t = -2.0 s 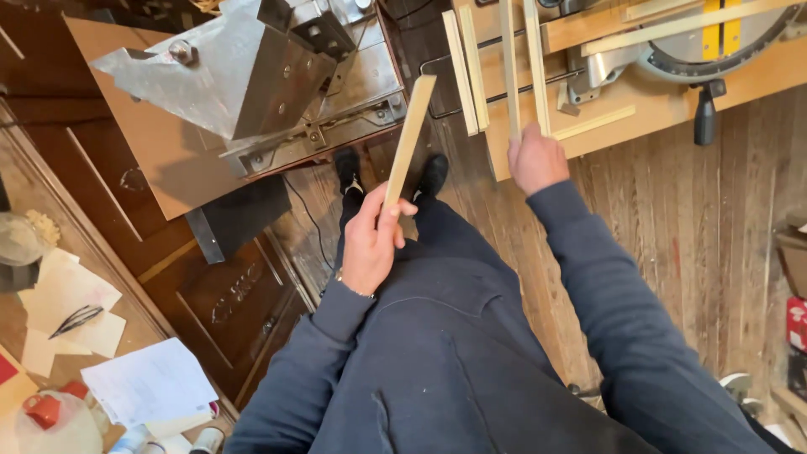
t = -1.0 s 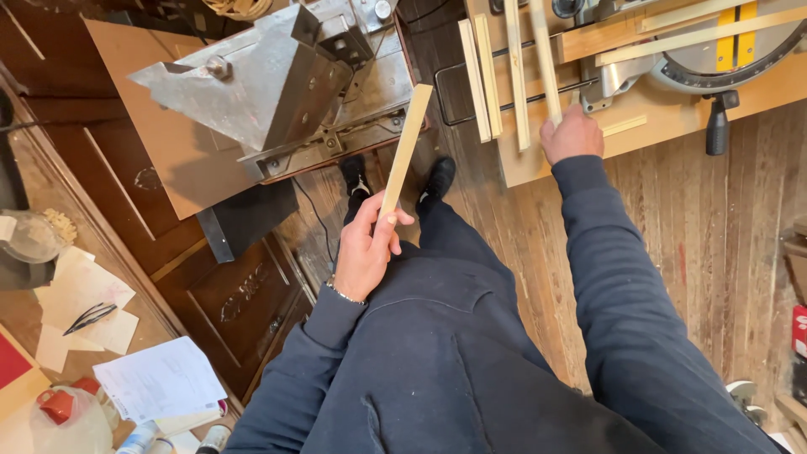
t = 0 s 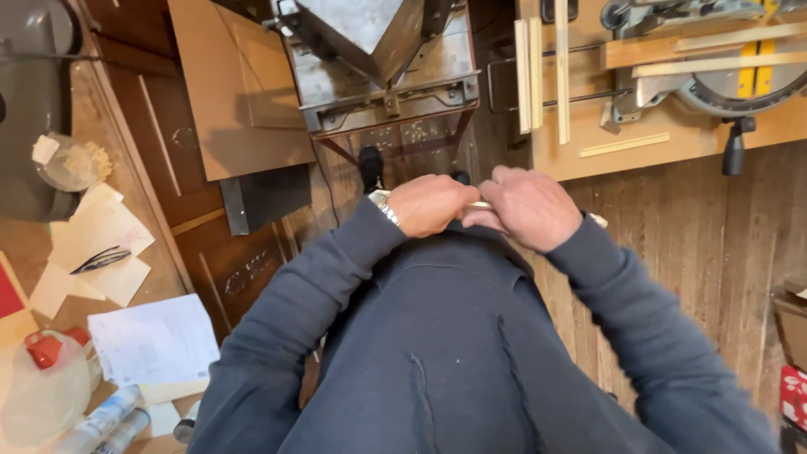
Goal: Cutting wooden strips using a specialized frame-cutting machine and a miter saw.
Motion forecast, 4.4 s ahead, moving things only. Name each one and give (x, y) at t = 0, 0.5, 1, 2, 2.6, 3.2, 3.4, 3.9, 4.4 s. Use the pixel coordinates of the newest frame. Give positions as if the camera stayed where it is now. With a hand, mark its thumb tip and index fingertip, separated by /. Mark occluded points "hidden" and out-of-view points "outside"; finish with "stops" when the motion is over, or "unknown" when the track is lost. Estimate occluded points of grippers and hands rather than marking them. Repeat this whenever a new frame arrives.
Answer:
long pale wooden strip with mitred end: (435, 202) (416, 185) (407, 195) (385, 183) (347, 170) (354, 206) (359, 211) (286, 154) (285, 109)
long pale wooden strip: (492, 207) (430, 190) (415, 200) (383, 177) (337, 158) (338, 194) (346, 197) (276, 142) (274, 99)
left hand: (454, 211)/(466, 206) (369, 139)/(362, 98) (364, 151)/(356, 126) (348, 146)/(342, 130) (302, 135)/(299, 121) (356, 229)/(345, 197) (365, 231)/(366, 207) (273, 168)/(260, 169) (256, 112)/(255, 112)
right hand: (466, 222)/(483, 201) (434, 207)/(442, 212) (434, 214)/(435, 223) (427, 228)/(443, 211) (397, 210)/(412, 192) (376, 202)/(380, 186) (379, 209)/(383, 192) (389, 151)/(397, 152) (374, 167)/(373, 158)

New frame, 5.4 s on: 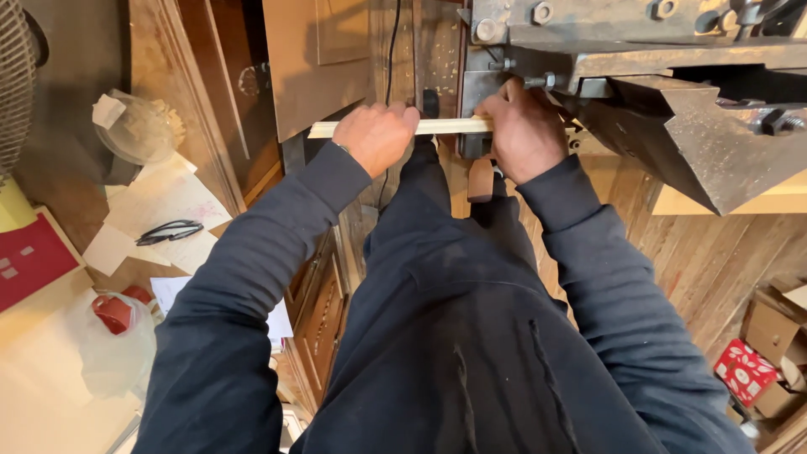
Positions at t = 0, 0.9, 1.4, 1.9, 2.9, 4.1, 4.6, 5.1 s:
long pale wooden strip with mitred end: (426, 129) (435, 129) (440, 129) (436, 123) (450, 127) (464, 133) (460, 126) (441, 121)
long pale wooden strip: (426, 124) (436, 124) (440, 124) (436, 120) (450, 123) (466, 131) (461, 124) (441, 119)
left hand: (400, 129)/(398, 126) (405, 130)/(403, 124) (408, 127)/(406, 122) (406, 120)/(407, 111) (420, 132)/(412, 121) unknown
right hand: (496, 122)/(484, 114) (480, 155)/(488, 110) (482, 169)/(490, 113) (491, 162)/(495, 115) (486, 165)/(496, 113) (496, 177)/(499, 134) stops

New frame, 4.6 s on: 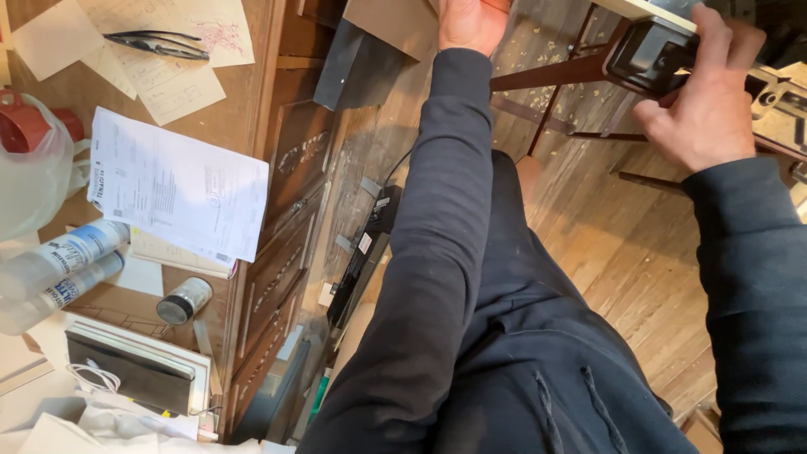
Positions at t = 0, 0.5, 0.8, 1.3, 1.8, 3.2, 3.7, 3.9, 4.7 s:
long pale wooden strip with mitred end: (641, 11) (610, 3) (597, 4) outside outside outside outside outside outside
long pale wooden strip: (644, 8) outside outside outside outside outside outside outside outside
right hand: (651, 101)/(706, 17) (645, 107)/(701, 26) (644, 105)/(700, 18) (660, 93)/outside (676, 76)/outside (713, 87)/(726, 62) (663, 67)/(697, 50) (665, 70)/(695, 53) (673, 69)/(683, 57)

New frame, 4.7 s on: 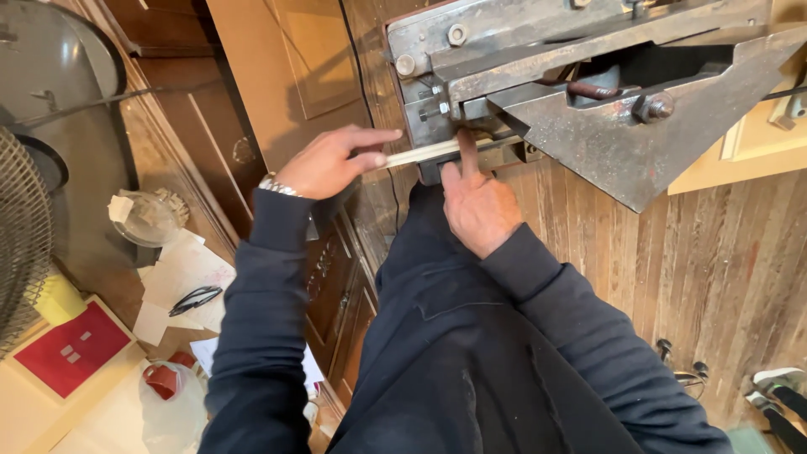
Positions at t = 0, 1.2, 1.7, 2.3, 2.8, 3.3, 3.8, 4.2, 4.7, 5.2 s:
long pale wooden strip with mitred end: (401, 159) (408, 156) (412, 150) (414, 156) (417, 155) (416, 156) (416, 158) (412, 158) (217, 213) (397, 307)
long pale wooden strip: (401, 155) (409, 152) (412, 146) (414, 152) (416, 151) (416, 153) (415, 155) (412, 155) (228, 204) (415, 307)
left hand: (384, 158)/(399, 135) (392, 165)/(412, 143) (393, 165)/(412, 142) (397, 168)/(416, 144) (398, 168)/(416, 146) (402, 167)/(421, 147) (404, 168)/(420, 147) (390, 170)/(411, 147) (229, 241)/(241, 208) (388, 345)/(410, 321)
right hand: (454, 191)/(455, 179) (462, 189)/(465, 163) (462, 198)/(468, 166) (466, 198)/(473, 169) (468, 201)/(476, 170) (470, 203)/(479, 170) (470, 203)/(480, 167) (465, 197)/(470, 174) (455, 173)/(452, 161) (482, 262)/(475, 249)

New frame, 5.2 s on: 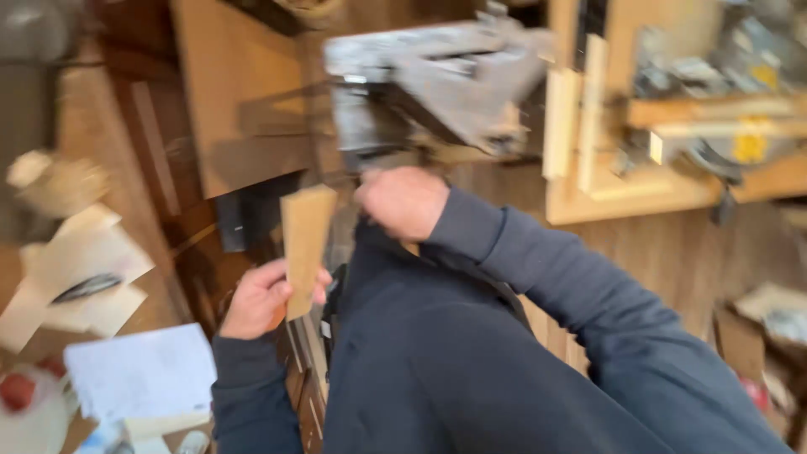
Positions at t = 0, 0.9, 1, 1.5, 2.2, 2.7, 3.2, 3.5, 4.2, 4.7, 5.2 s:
long pale wooden strip with mitred end: (298, 250) (568, 192) (563, 191) (540, 167) (499, 167) (544, 161) (576, 126) (580, 119) stops
long pale wooden strip: (314, 247) (577, 198) (571, 198) (625, 120) (612, 116) stops
short thin wooden strip: (627, 189) (627, 189) (627, 189) (627, 189) (627, 189) (627, 189) (627, 189) (627, 189) (627, 189) (650, 190) (517, 217)
left hand: (283, 280)/(311, 268) (549, 220)/(556, 209) (543, 219)/(549, 215) (505, 211)/(506, 209) (493, 200)/(494, 197) (543, 200)/(539, 194) (535, 222)/(525, 194) (536, 227)/(531, 219) (515, 225)/(508, 224) (520, 236)/(511, 236) (526, 214)/(526, 201)
right hand: (382, 224)/(377, 212) (557, 218)/(541, 201) (553, 218)/(537, 207) (617, 132)/(618, 139) (558, 180)/(549, 185) (537, 253)/(525, 247) (572, 188)/(566, 190) (578, 178)/(575, 187) (635, 187)/(625, 192) (631, 197)/(626, 203) (522, 245)/(523, 241)

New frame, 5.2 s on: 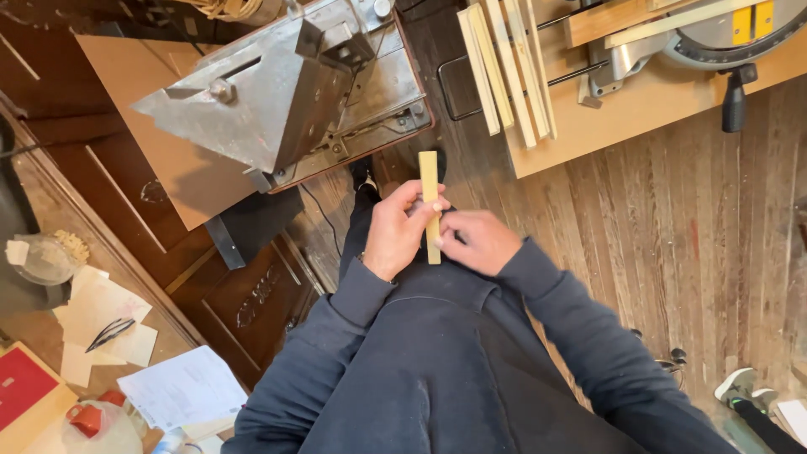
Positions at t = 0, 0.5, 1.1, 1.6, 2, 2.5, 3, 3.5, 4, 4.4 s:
short thin wooden strip: (431, 207) (393, 224) (391, 226) (409, 219) (382, 261) (364, 241) (347, 253) (355, 253) (350, 252) (353, 260)
short pale wooden strip: (479, 73) (470, 58) (475, 82) (429, 209) (428, 254) (378, 228) (365, 240) (369, 236) (361, 236) (358, 244)
left hand: (436, 204)/(438, 188) (403, 219)/(401, 202) (401, 218)/(401, 202) (422, 218)/(418, 200) (415, 255)/(417, 245) (329, 219)/(321, 196) (323, 229)/(304, 202) (327, 226)/(311, 202) (325, 225)/(309, 206) (310, 244)/(312, 225)
right hand: (446, 234)/(451, 228) (467, 95)/(499, 87) (477, 105)/(492, 105) (431, 235)/(438, 228) (431, 256)/(452, 242) (408, 261)/(414, 252) (400, 267)/(407, 262) (398, 280)/(410, 250) (394, 271)/(415, 248) (403, 238)/(418, 227)

